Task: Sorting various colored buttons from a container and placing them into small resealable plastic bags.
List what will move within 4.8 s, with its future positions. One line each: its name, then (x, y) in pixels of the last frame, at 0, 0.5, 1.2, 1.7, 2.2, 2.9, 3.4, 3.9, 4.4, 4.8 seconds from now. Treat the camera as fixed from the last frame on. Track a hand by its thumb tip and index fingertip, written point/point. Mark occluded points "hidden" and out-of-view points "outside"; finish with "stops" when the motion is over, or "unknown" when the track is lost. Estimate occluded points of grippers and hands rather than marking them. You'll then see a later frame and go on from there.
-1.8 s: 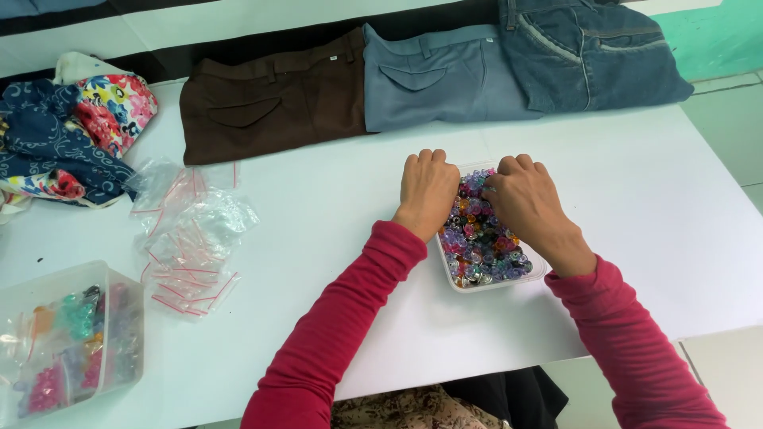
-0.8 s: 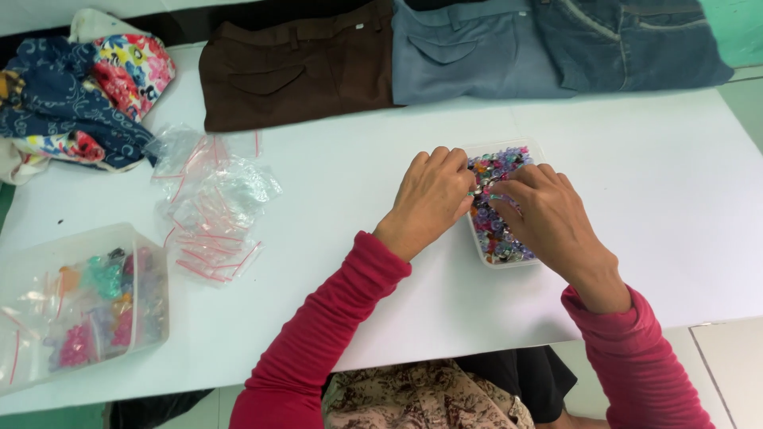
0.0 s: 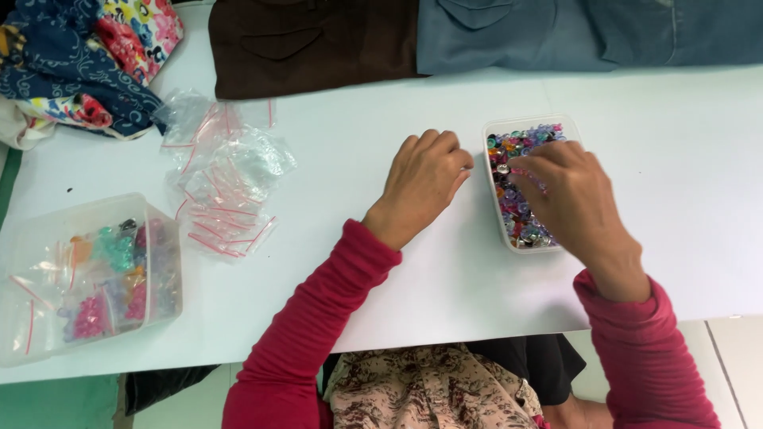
teal button: (465, 170) (367, 239) stops
teal button: hidden hidden hidden (420, 203) (398, 227) hidden hidden hidden hidden hidden
teal button: hidden hidden hidden (450, 206) (403, 224) hidden hidden hidden hidden hidden
left hand: (465, 171)/(466, 168) (510, 134)/(509, 143) (506, 147)/(503, 144) (419, 207)/(413, 202) (392, 207)/(395, 198) (495, 139)/(494, 142) (497, 164)/(489, 165) (389, 224)/(382, 222) (423, 221)/(421, 211) (520, 225)/(529, 240)
right hand: (513, 177)/(514, 163) (551, 152)/(555, 149) (548, 168)/(548, 162) (453, 210)/(451, 201) (424, 217)/(421, 206) (548, 147)/(542, 140) (543, 165)/(538, 156) (411, 229)/(403, 224) (463, 226)/(458, 215) (579, 230)/(567, 213)

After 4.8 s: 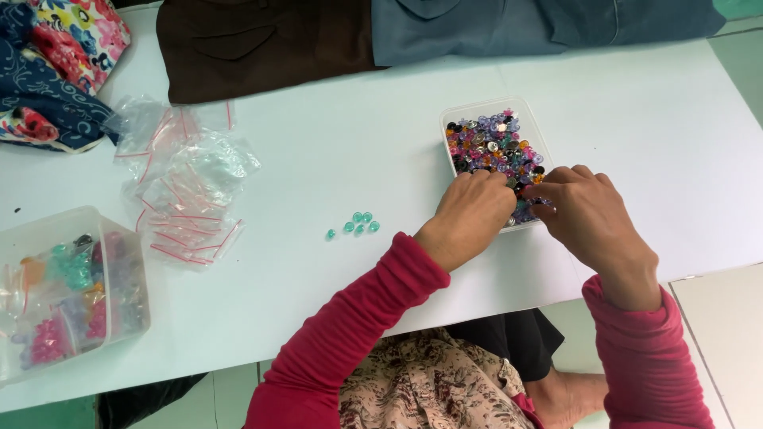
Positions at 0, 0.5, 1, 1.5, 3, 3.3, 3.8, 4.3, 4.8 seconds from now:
teal button: hidden hidden (470, 184) (353, 231) hidden hidden hidden hidden hidden
teal button: hidden hidden (500, 176) (371, 240) hidden hidden hidden hidden hidden
left hand: (483, 208)/(491, 221) (480, 196)/(488, 210) (469, 190)/(470, 176) (348, 238)/(349, 226) (469, 172)/(480, 168) (482, 187)/(489, 188) (471, 159)/(483, 157) (499, 172)/(505, 181) (510, 189)/(497, 191)
right hand: (538, 208)/(526, 193) (520, 200)/(519, 193) (503, 185)/(502, 168) (378, 245)/(372, 235) (537, 177)/(523, 174) (517, 207)/(513, 202) (544, 187)/(542, 171) (538, 183)/(537, 168) (541, 192)/(537, 177)

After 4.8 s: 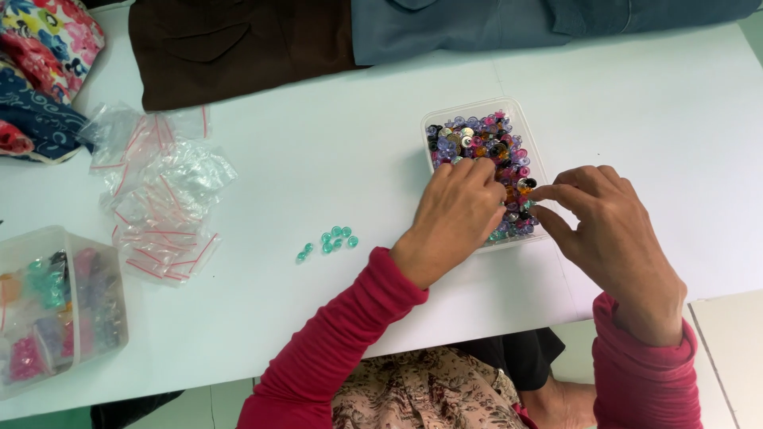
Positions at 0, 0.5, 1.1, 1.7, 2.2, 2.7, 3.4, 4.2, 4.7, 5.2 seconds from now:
small clear zip bag with red seal: hidden hidden hidden hidden hidden (202, 171) (247, 170) (302, 208) (316, 210) (302, 205)
teal button: (528, 204) (376, 244) (361, 245) stops
left hand: (500, 205)/(485, 209) (356, 249)/(352, 242) (412, 218)/(413, 217) (422, 201)/(425, 206) (361, 214)/(363, 195) (221, 185)/(218, 187) (174, 174)/(197, 162) (313, 218)/(295, 167) (345, 240)/(313, 177) (335, 227)/(302, 172)
right hand: (534, 211)/(530, 195) (376, 251)/(373, 243) (431, 207)/(437, 208) (437, 203)/(440, 204) (411, 190)/(404, 180) (259, 181)/(233, 171) (290, 185)/(285, 180) (320, 199)/(327, 204) (327, 193)/(341, 210) (318, 206)/(321, 195)

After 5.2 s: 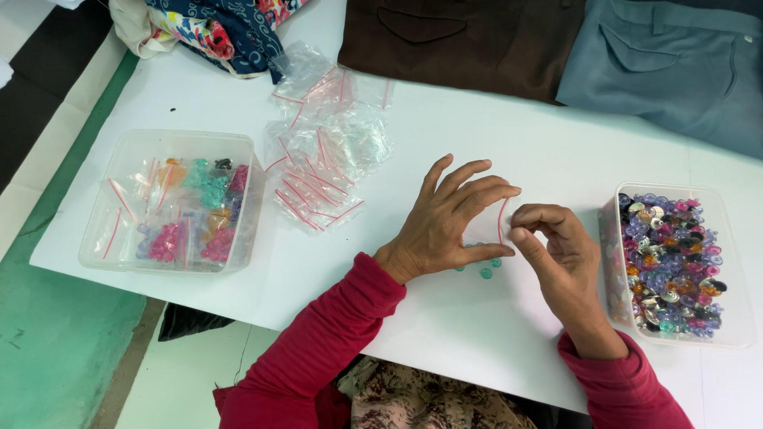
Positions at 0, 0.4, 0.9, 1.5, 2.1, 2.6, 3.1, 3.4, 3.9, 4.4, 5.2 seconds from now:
small clear zip bag with red seal: (492, 222) (497, 227) (496, 229) (459, 182) (466, 195) (478, 221) (478, 218) (478, 220) (479, 222) (483, 225) (476, 219)
left hand: (514, 256)/(514, 193) (514, 268)/(520, 200) (514, 264)/(519, 202) (481, 199)/(470, 150) (483, 214)/(480, 163) (496, 246)/(495, 195) (497, 242)/(495, 190) (496, 245)/(495, 193) (495, 245)/(494, 195) (501, 244)/(496, 199) (492, 238)/(488, 194)
right hand: (513, 230)/(517, 220) (516, 232)/(516, 218) (517, 233)/(530, 228) (510, 226)/(503, 214) (457, 250)/(452, 245) (510, 226)/(506, 209) (504, 237)/(504, 225) (503, 241)/(501, 235) (508, 236)/(504, 228) (518, 223)/(513, 210) (514, 232)/(509, 218)

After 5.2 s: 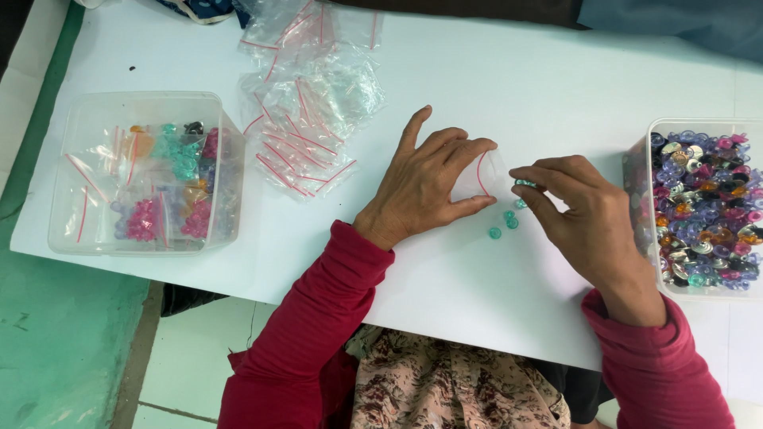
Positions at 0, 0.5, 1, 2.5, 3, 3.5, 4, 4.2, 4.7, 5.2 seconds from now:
small clear zip bag with red seal: (477, 176) (479, 176) (482, 184) (483, 187) (481, 172) (519, 169) (518, 172) (517, 173) (507, 168) (503, 185)
teal button: (495, 232) (495, 232) (495, 232) (528, 195) hidden hidden hidden hidden hidden hidden
left hand: (496, 197)/(490, 146) (501, 198)/(494, 146) (501, 205)/(498, 155) (506, 211)/(502, 156) (514, 200)/(487, 143) (501, 183)/(500, 162) (498, 185)/(491, 184) (502, 191)/(493, 188) (506, 184)/(501, 154) (511, 188)/(507, 181)
right hand: (521, 188)/(515, 172) (511, 213)/(515, 187) (530, 204)/(511, 194) (521, 203)/(518, 187) (515, 194)/(516, 150) (518, 173)/(514, 164) (509, 179)/(508, 172) (519, 169)/(516, 163) (524, 176)/(524, 171) (528, 180)/(526, 175)

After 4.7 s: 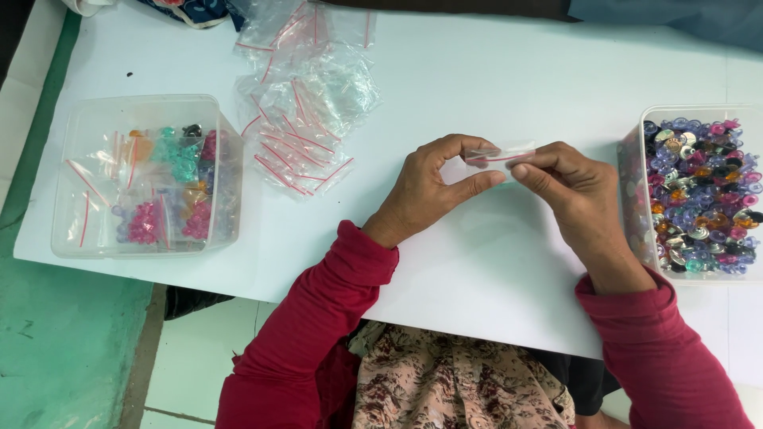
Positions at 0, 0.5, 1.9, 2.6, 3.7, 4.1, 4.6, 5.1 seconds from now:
small clear zip bag with red seal: (501, 164) (497, 181) (340, 183) (123, 182) stops
left hand: (499, 180)/(493, 151) (503, 183)/(500, 177) (265, 215)/(256, 214) (179, 231)/(156, 215) (639, 161)/(646, 154) (665, 170)/(664, 162) (510, 203)/(507, 205) (649, 201)/(654, 194)
right hand: (517, 171)/(516, 167) (520, 176)/(518, 170) (340, 215)/(332, 171) (308, 151)/(294, 127) (650, 178)/(657, 161) (660, 183)/(671, 165) (576, 213)/(587, 216) (681, 211)/(674, 203)

